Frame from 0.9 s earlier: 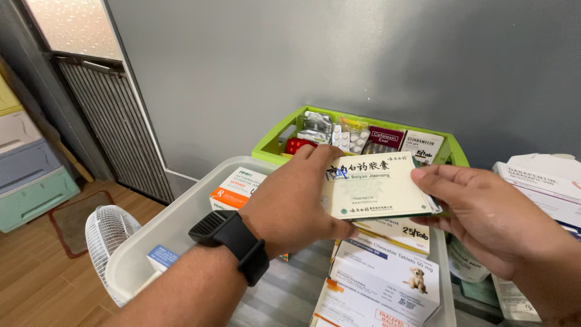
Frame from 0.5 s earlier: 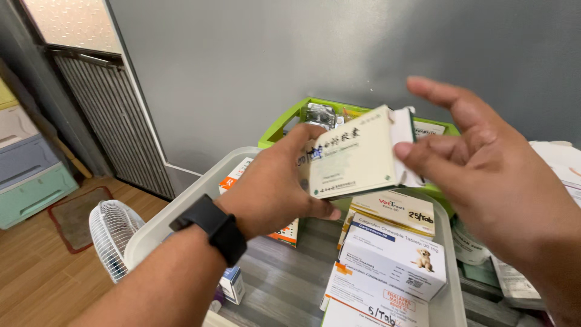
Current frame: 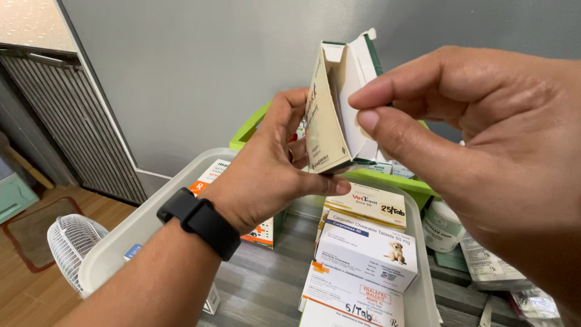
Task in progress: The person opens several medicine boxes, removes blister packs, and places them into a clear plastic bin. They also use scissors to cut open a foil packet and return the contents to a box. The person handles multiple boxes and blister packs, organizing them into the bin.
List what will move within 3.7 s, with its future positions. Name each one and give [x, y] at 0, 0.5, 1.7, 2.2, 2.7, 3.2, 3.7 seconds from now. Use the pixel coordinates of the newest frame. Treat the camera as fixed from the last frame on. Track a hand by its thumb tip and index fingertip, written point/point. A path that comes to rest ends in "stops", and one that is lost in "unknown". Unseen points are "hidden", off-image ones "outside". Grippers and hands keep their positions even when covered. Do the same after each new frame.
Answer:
cream Yunnan Baiyao medicine box: [332, 111] [334, 155] [335, 155] [371, 152] [382, 146] [349, 120] [317, 117]
blister pack of orange capsules: hidden hidden hidden hidden hidden [402, 151] [421, 138]
left hand: [345, 191]/[327, 99] [289, 170]/[312, 109] [295, 172]/[318, 108] [332, 172]/[357, 105] [330, 167]/[363, 103] [305, 137]/[338, 78] [292, 152]/[297, 84]
right hand: [372, 117]/[360, 109] [372, 170]/[349, 172] [358, 165]/[335, 161] [402, 159]/[373, 152] [417, 159]/[390, 150] [424, 154]/[392, 151] [443, 148]/[425, 157]

